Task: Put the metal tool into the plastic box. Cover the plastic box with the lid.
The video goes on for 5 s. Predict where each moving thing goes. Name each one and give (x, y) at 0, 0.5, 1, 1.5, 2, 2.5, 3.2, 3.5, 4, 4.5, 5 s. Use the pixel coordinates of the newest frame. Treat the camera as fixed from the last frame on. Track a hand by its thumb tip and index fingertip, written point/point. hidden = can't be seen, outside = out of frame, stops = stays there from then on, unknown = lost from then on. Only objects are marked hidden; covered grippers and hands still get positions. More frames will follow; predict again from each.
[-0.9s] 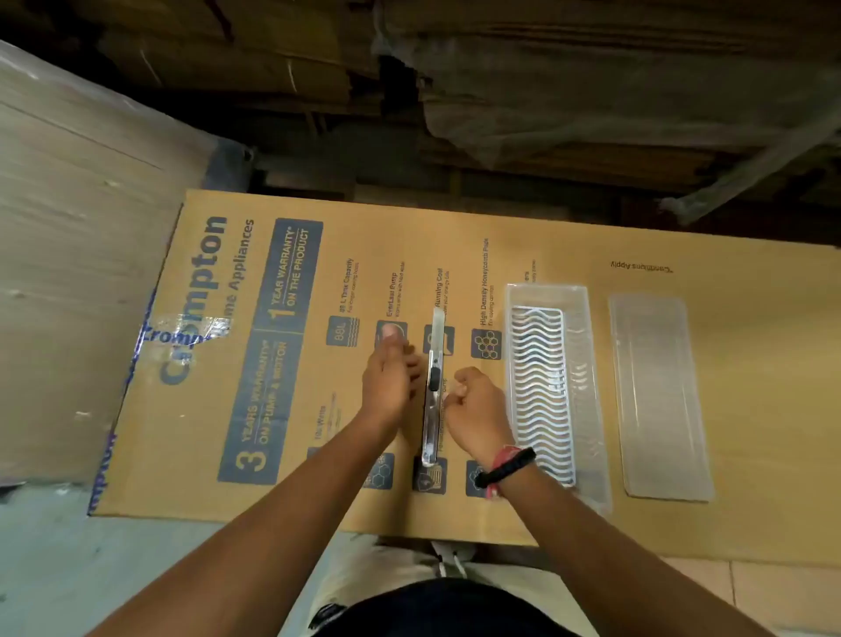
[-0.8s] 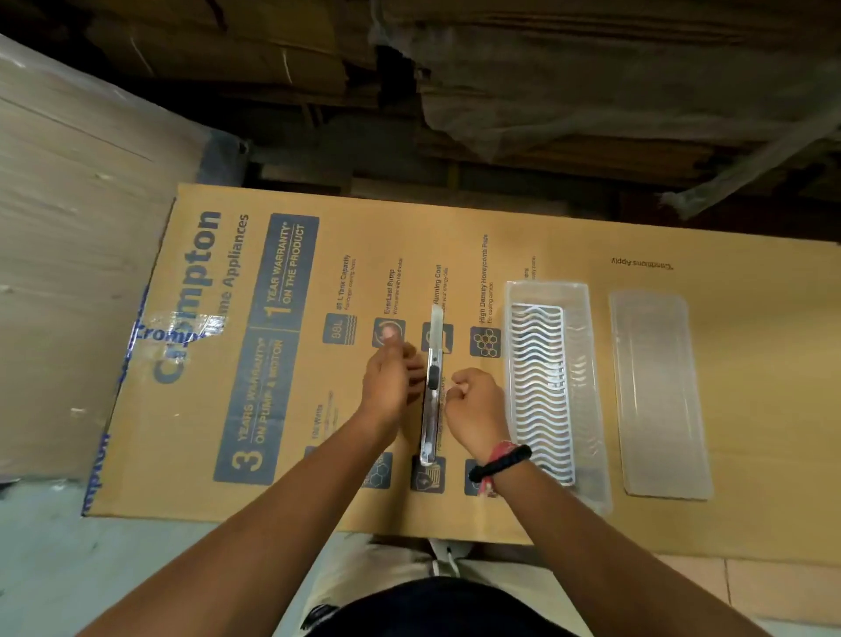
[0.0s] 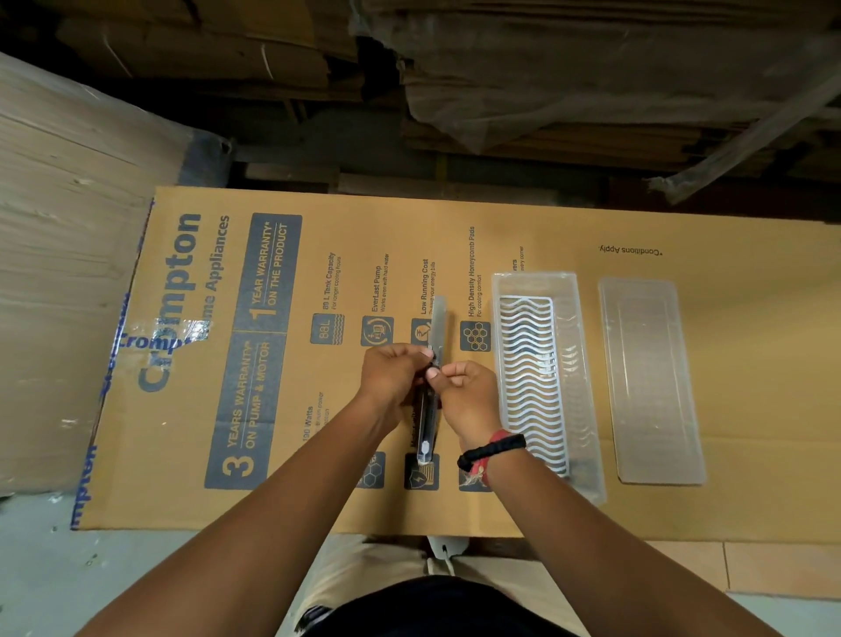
metal utility knife: (431, 382) (460, 347) (531, 359) (545, 376) (534, 378) (528, 385) stops
translucent plastic lid: (650, 378) (650, 378) (650, 378) (650, 378) (650, 378) (650, 378) (650, 378) (648, 377) (651, 367) (553, 384) (546, 383)
left hand: (428, 355)/(434, 356) (443, 293)/(451, 296) (529, 342)/(538, 336) (554, 367)/(533, 359) (508, 355)/(489, 328) (505, 359)/(500, 367) (507, 356)/(503, 363) (505, 356)/(500, 371) (505, 356)/(501, 372) (498, 347)/(514, 374) (503, 364)/(505, 377)
right hand: (426, 369)/(436, 373) (459, 377)/(462, 361) (532, 394)/(542, 378) (548, 398)/(558, 399) (543, 394)/(554, 400) (548, 397)/(537, 394) (615, 400)/(621, 380) (616, 435)/(678, 393) (619, 432)/(694, 375) (526, 447)/(594, 393) (547, 436)/(591, 389)

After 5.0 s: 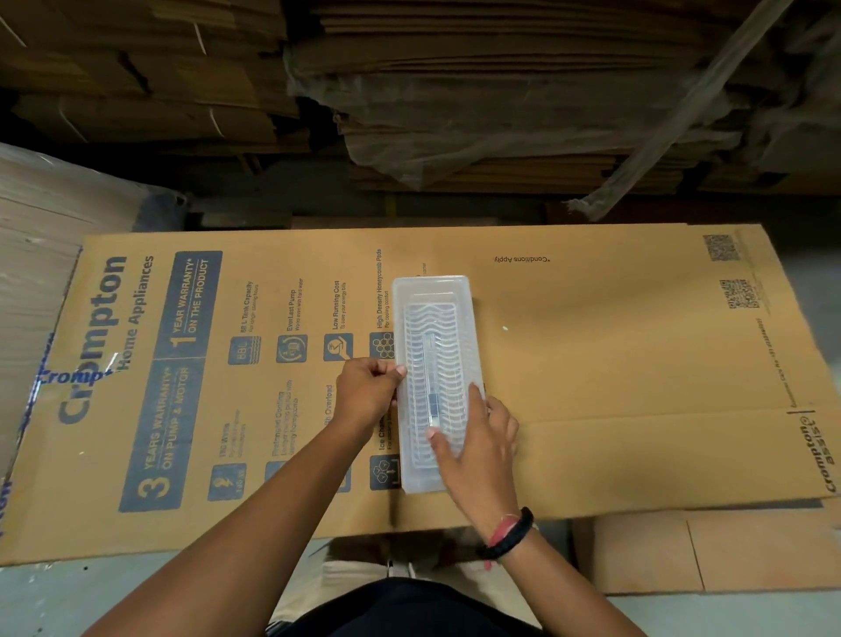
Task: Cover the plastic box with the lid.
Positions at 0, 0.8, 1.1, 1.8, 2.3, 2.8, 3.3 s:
left hand: (400, 366)/(402, 378) (400, 363)/(398, 390) (404, 367)/(396, 389) (404, 342)/(398, 370) (397, 269)/(395, 294) (392, 349)/(391, 376) (403, 430)/(408, 454)
right hand: (432, 425)/(473, 380) (491, 458)/(486, 461) (480, 326)/(477, 331) (463, 275)/(458, 287) (464, 277)/(454, 291) (469, 352)/(472, 357) (474, 417)/(480, 426)

